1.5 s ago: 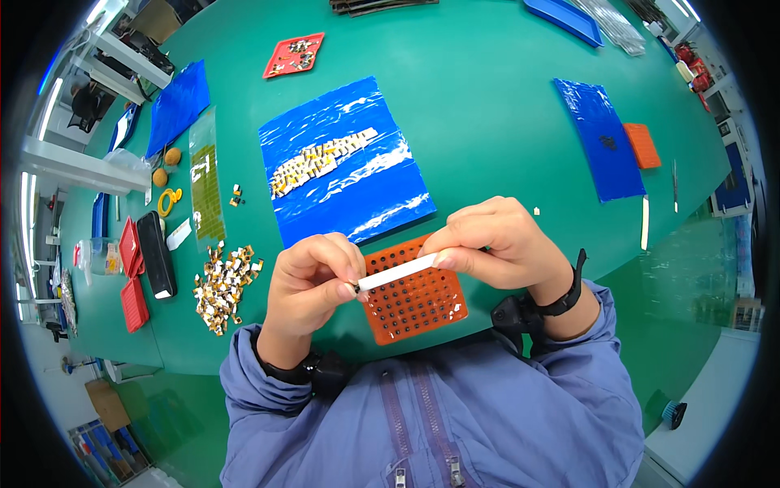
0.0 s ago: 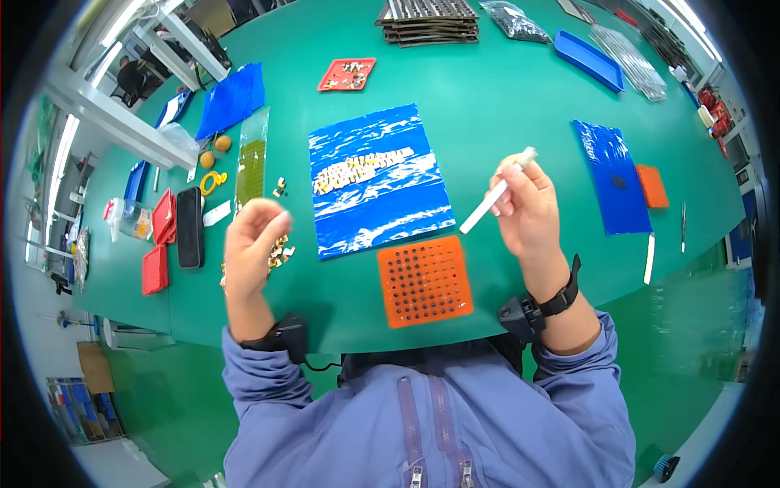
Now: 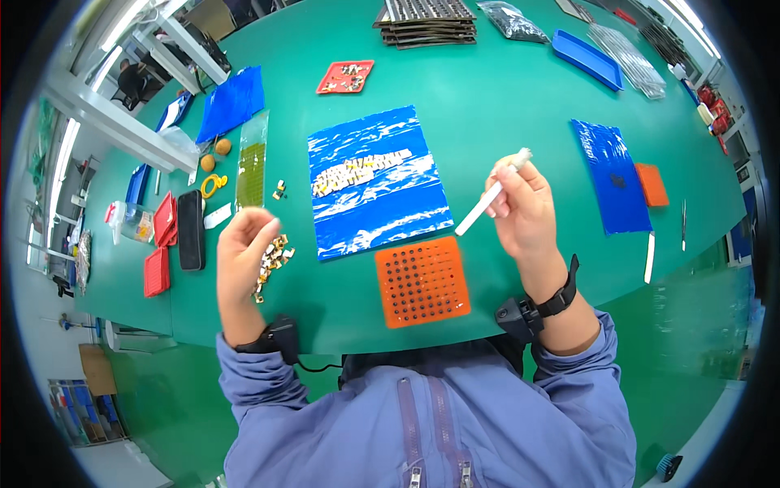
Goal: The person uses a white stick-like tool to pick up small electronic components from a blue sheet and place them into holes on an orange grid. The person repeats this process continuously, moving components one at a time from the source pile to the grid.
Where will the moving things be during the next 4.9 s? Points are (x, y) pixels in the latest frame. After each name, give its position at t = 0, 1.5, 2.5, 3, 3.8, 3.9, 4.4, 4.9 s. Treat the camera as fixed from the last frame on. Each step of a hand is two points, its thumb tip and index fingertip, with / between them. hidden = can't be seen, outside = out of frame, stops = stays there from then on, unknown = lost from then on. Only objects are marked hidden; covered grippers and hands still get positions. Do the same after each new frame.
white stick-like tool: (494, 192) (442, 234) (436, 249) (435, 250) (435, 250) (434, 250) (460, 264) (427, 271)
small electronic component: hidden (377, 253) (380, 267) (381, 268) (381, 268) (380, 264) (382, 225) (388, 230)
left hand: (277, 226)/(274, 226) (366, 252)/(360, 244) (375, 268)/(371, 259) (377, 268)/(373, 260) (377, 265)/(373, 259) (377, 260)/(372, 255) (376, 225)/(371, 224) (382, 229)/(379, 222)
right hand: (504, 168)/(499, 174) (460, 236)/(455, 223) (452, 249)/(451, 239) (451, 251)/(451, 237) (451, 247)/(450, 242) (450, 249)/(449, 240) (444, 273)/(457, 261) (412, 282)/(435, 268)

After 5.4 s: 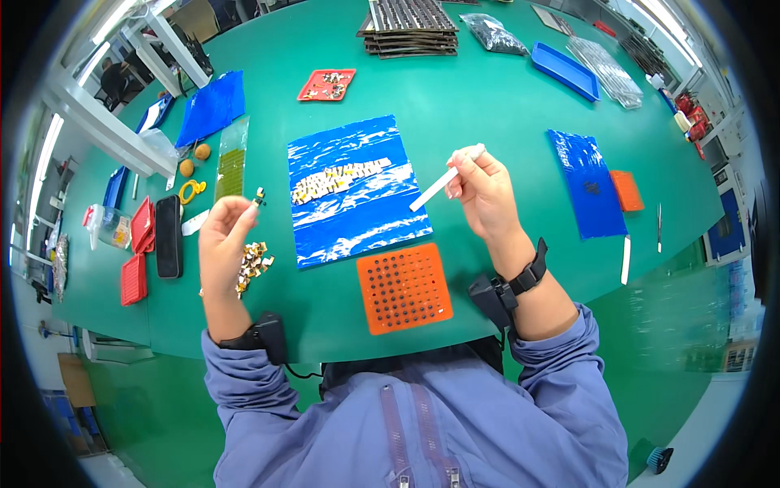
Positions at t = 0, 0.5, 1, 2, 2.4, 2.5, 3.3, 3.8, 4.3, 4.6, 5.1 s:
white stick-like tool: (447, 177) (440, 188) (439, 194) (409, 238) (408, 242) (408, 240) (409, 247) (406, 245) (433, 265) (418, 269) (467, 183)
small electronic component: hidden (337, 180) (353, 182) (352, 261) (354, 262) (355, 262) (357, 268) (353, 261) (357, 230) (371, 241) (349, 219)
left hand: (254, 214)/(253, 211) (340, 188)/(332, 177) (353, 190)/(347, 185) (343, 257)/(341, 254) (346, 258)/(343, 255) (348, 257)/(343, 255) (349, 262)/(345, 261) (349, 258)/(344, 256) (348, 230)/(345, 229) (366, 242)/(362, 241) (345, 221)/(344, 218)
right hand: (459, 157)/(452, 163) (445, 168)/(443, 174) (445, 177)/(444, 180) (425, 235)/(420, 227) (423, 234)/(419, 230) (423, 237)/(419, 228) (424, 243)/(419, 237) (421, 245)/(417, 234) (417, 275)/(430, 263) (398, 280)/(414, 271) (474, 157)/(472, 170)

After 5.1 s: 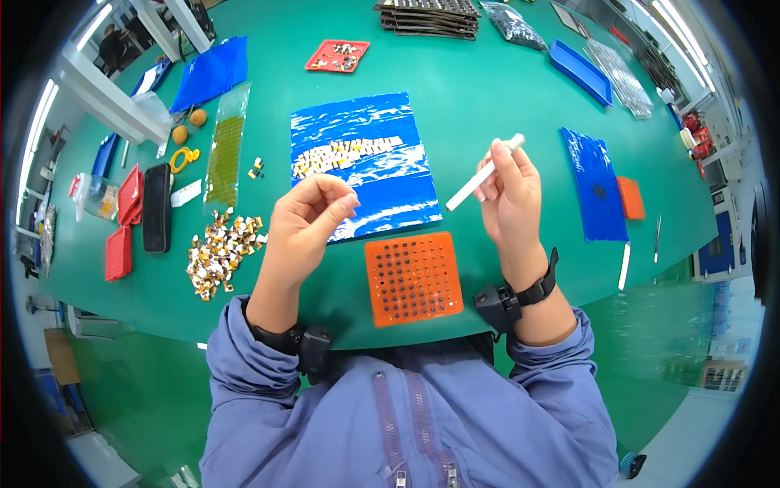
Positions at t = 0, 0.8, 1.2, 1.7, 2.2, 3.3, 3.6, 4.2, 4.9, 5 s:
white stick-like tool: (485, 172) (464, 177) (462, 181) (426, 206) (419, 219) (419, 226) (420, 228) (418, 229) (450, 199) (459, 210)
small electronic component: hidden (337, 153) (355, 160) (358, 221) (359, 237) (360, 245) (362, 245) (363, 238) (361, 191) (365, 194)
left hand: (351, 201)/(350, 198) (339, 165)/(330, 154) (350, 171)/(342, 167) (348, 222)/(343, 218) (349, 230)/(347, 230) (357, 243)/(351, 238) (359, 246)/(352, 238) (357, 234)/(350, 229) (351, 189)/(347, 190) (356, 194)/(354, 193)
right hand: (495, 146)/(491, 159) (469, 154)/(467, 166) (467, 157)/(467, 172) (445, 206)/(440, 194) (437, 221)/(433, 208) (434, 226)/(431, 217) (435, 227)/(434, 220) (435, 225)/(430, 222) (447, 211)/(459, 201) (439, 214)/(458, 211)

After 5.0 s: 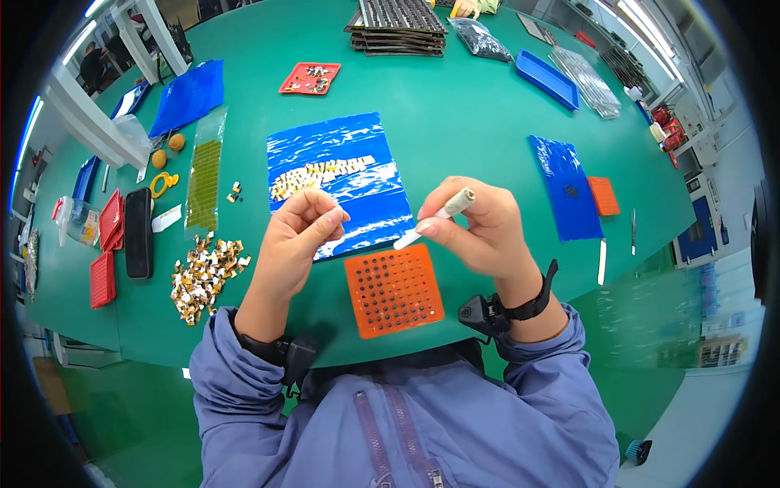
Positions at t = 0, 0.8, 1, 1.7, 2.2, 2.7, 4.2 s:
white stick-like tool: (434, 221) (406, 241) (451, 192) (430, 197) (437, 195) (423, 206) (399, 241)
small electronic component: (344, 212) (362, 236) (349, 224) hidden hidden hidden hidden
small electronic component: hidden hidden hidden (303, 180) (323, 181) (343, 234) (344, 258)
left hand: (335, 213)/(332, 212) (356, 235)/(355, 232) (340, 226)/(338, 222) (307, 193)/(297, 182) (321, 189)/(314, 184) (337, 231)/(334, 228) (337, 254)/(334, 249)
right hand: (415, 226)/(433, 222) (390, 248)/(412, 239) (448, 178)/(447, 186) (431, 178)/(427, 187) (436, 175)/(434, 186) (433, 199)/(431, 194) (414, 243)/(410, 230)

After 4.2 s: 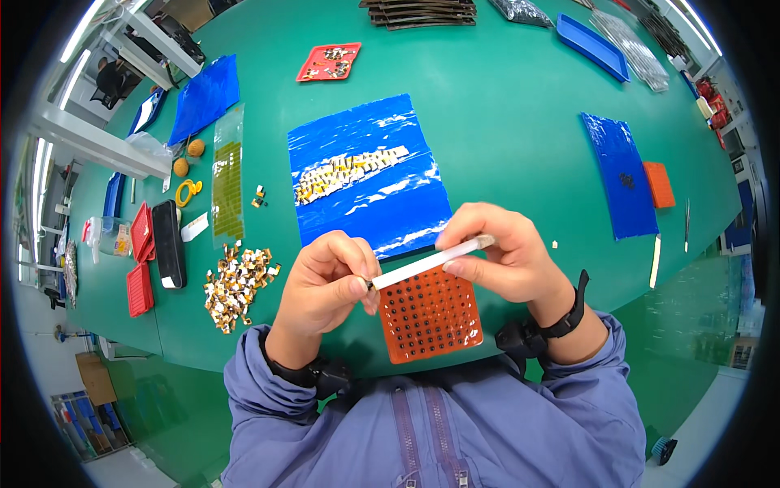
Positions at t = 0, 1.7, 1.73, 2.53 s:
white stick-like tool: (433, 261) (468, 253) (469, 258) (489, 199)
small electronic component: (369, 284) (367, 246) (371, 245) (294, 233)
left hand: (361, 281)/(357, 274) (361, 246)/(356, 245) (364, 246)/(359, 245) (290, 243)/(287, 239)
right hand: (450, 262)/(445, 247) (455, 260)/(463, 252) (451, 266)/(460, 258) (489, 185)/(485, 185)

